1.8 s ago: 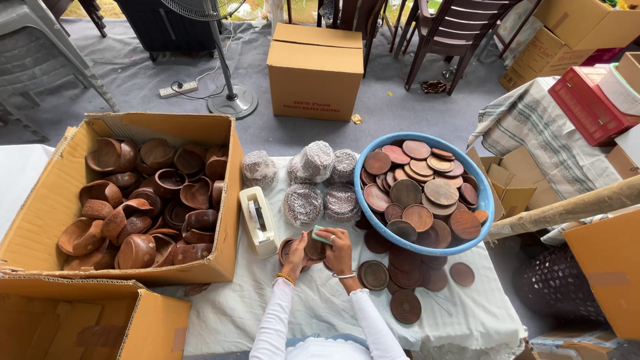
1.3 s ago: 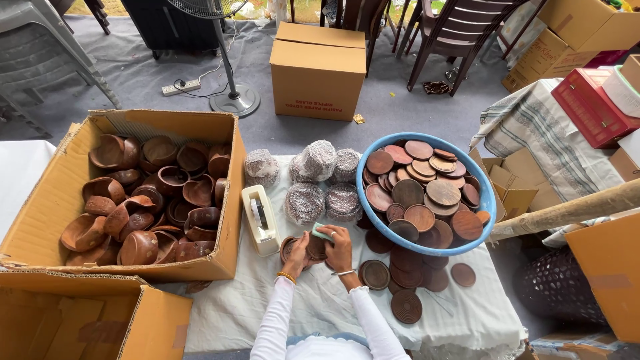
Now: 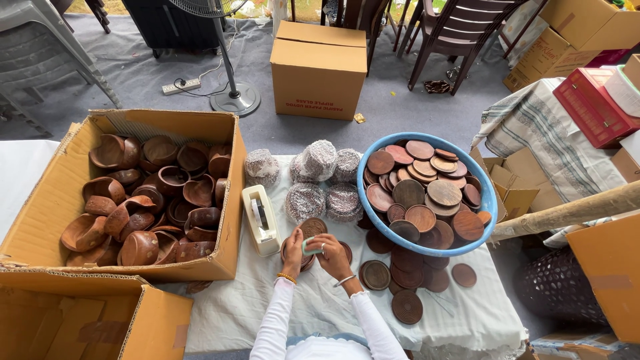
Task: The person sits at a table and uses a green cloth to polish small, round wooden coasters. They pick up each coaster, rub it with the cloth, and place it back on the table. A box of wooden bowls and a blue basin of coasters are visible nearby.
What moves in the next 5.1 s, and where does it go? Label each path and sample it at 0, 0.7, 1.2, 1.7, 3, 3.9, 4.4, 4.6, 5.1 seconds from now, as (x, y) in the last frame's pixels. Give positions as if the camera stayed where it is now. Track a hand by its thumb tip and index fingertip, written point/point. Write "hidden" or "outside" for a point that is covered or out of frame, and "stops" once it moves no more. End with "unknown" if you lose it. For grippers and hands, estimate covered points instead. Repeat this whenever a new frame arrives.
green polishing cloth: (311, 248) (319, 242) (325, 236) (316, 240) (317, 236) (313, 236) (313, 235) (322, 234) (319, 234)
left hand: (299, 227)/(305, 222) (301, 231)/(306, 223) (299, 230)/(305, 223) (294, 228)/(302, 223) (319, 246)/(315, 229) stops
right hand: (315, 252)/(306, 248) (324, 244)/(318, 241) (331, 241)/(325, 234) (323, 246)/(315, 238) (326, 244)/(316, 235) (322, 244)/(313, 234) (320, 242)/(314, 232) (324, 237)/(323, 229) (327, 242)/(320, 230)

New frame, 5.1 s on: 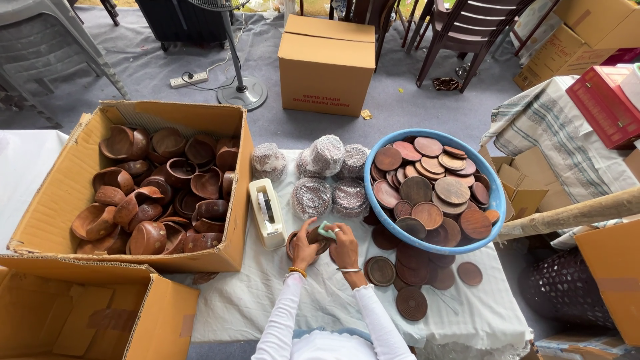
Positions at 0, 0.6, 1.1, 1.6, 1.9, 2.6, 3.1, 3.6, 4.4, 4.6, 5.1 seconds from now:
round dark wooden coaster: (317, 237) (317, 235) (316, 235) (315, 236) (317, 233) (319, 232) (318, 229) (325, 230) (327, 238) (323, 226) (326, 218)
left hand: (324, 242)/(315, 219) (324, 239)/(318, 223) (321, 241)/(318, 219) (323, 242)/(318, 223) (325, 240)/(321, 221) (328, 241)/(328, 223) (323, 236)/(322, 216) (315, 227)/(318, 216) (316, 226)/(321, 217) (307, 222)/(312, 213) (317, 208)/(322, 202)

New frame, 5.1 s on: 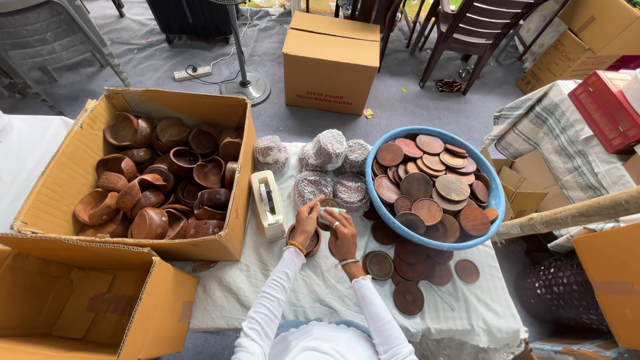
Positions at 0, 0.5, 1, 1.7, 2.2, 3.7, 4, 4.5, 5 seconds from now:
green polishing cloth: (329, 215) (334, 208) (327, 208) (330, 214) (330, 209) (335, 232) (325, 230) (339, 233) (330, 243)
round dark wooden coaster: (327, 212) (327, 220) (323, 218) (325, 203) (321, 222) (322, 238) (317, 238) (327, 237) (322, 228)
left hand: (318, 202)/(324, 196) (325, 201)/(330, 196) (318, 199)/(323, 194) (316, 194)/(320, 188) (320, 209)/(324, 201) (321, 235)/(318, 229) (320, 242)/(319, 230) (329, 238)/(324, 228) (323, 227)/(319, 221)
right hand: (332, 224)/(322, 212) (338, 218)/(332, 203) (328, 220)/(321, 206) (325, 226)/(318, 213) (327, 221)/(325, 205) (333, 236)/(337, 224) (323, 234)/(318, 220) (339, 231)/(340, 222) (333, 233)/(334, 224)

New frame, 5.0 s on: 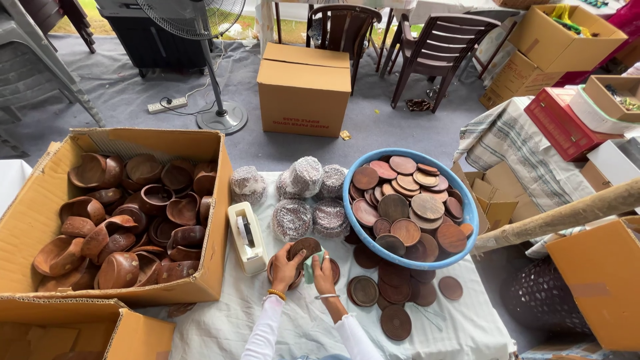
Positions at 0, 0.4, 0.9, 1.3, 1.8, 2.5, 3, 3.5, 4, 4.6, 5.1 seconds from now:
green polishing cloth: (313, 266) (316, 253) (317, 251) (312, 252) (319, 255) (313, 252) (309, 250) (304, 266) (309, 249) stops
left hand: (305, 250)/(300, 245) (307, 255)/(304, 248) (306, 252)/(305, 246) (306, 258)/(308, 250) (299, 254)/(296, 246) (304, 256)/(300, 248) (306, 253)/(304, 247) (295, 243)/(293, 239) (306, 258)/(302, 247) (284, 238)/(285, 231) (280, 238)/(302, 233)
right hand: (315, 255)/(316, 246) (317, 255)/(318, 243) (317, 254)/(317, 240) (316, 257)/(313, 243) (317, 256)/(322, 244) (314, 256)/(315, 243) (314, 252)/(310, 240) (307, 261)/(308, 255) (314, 255)/(311, 239) (311, 255)/(315, 241) (311, 251)/(308, 236)

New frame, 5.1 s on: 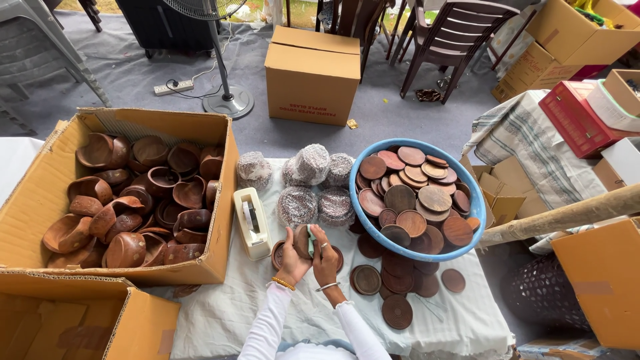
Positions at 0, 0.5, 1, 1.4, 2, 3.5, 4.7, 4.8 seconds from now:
green polishing cloth: (311, 241) (307, 243) (302, 252) (298, 254) (317, 242) (300, 223) (301, 234) (291, 245)
left hand: (285, 227)/(307, 223) (295, 231)/(312, 227) (291, 232)/(312, 228) (290, 231)/(302, 222) (307, 240)/(321, 249) (306, 243)/(303, 232) (309, 250)/(306, 248) (306, 250)/(304, 247)
right hand: (316, 241)/(313, 226) (312, 239)/(307, 225) (309, 249)/(302, 235) (291, 257)/(294, 233) (315, 235)/(312, 232) (298, 226)/(300, 215) (298, 236)/(299, 227) (290, 250)/(286, 240)

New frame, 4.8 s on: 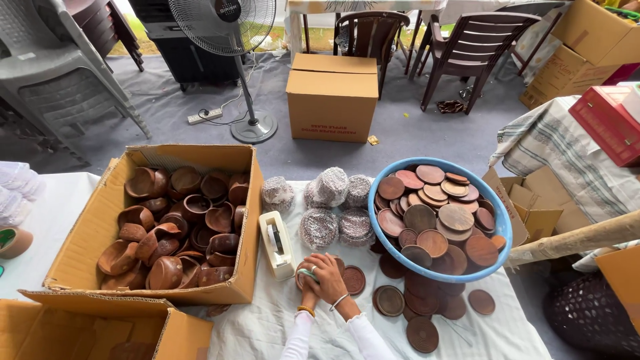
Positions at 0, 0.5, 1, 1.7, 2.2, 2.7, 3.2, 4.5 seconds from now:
green polishing cloth: (306, 273) (318, 267) (339, 261) (329, 247) (336, 251) (326, 248) (325, 254) (337, 257)
round dark wooden coaster: (319, 272) (321, 267) (323, 263) (321, 261) (323, 259) (316, 262) (317, 264) (322, 261)
left hand: (323, 274)/(321, 271) (322, 272)/(321, 274) (331, 268)/(323, 258) (326, 265)/(320, 256) (326, 260)/(321, 254) (322, 264)/(318, 254) (325, 267)/(318, 256) (324, 258)/(318, 252)
right hand: (305, 278)/(301, 268) (314, 267)/(313, 258) (340, 252)/(338, 249) (332, 252)/(329, 240) (335, 252)/(334, 243) (327, 253)/(325, 244) (325, 256)/(322, 245) (338, 255)/(331, 251)

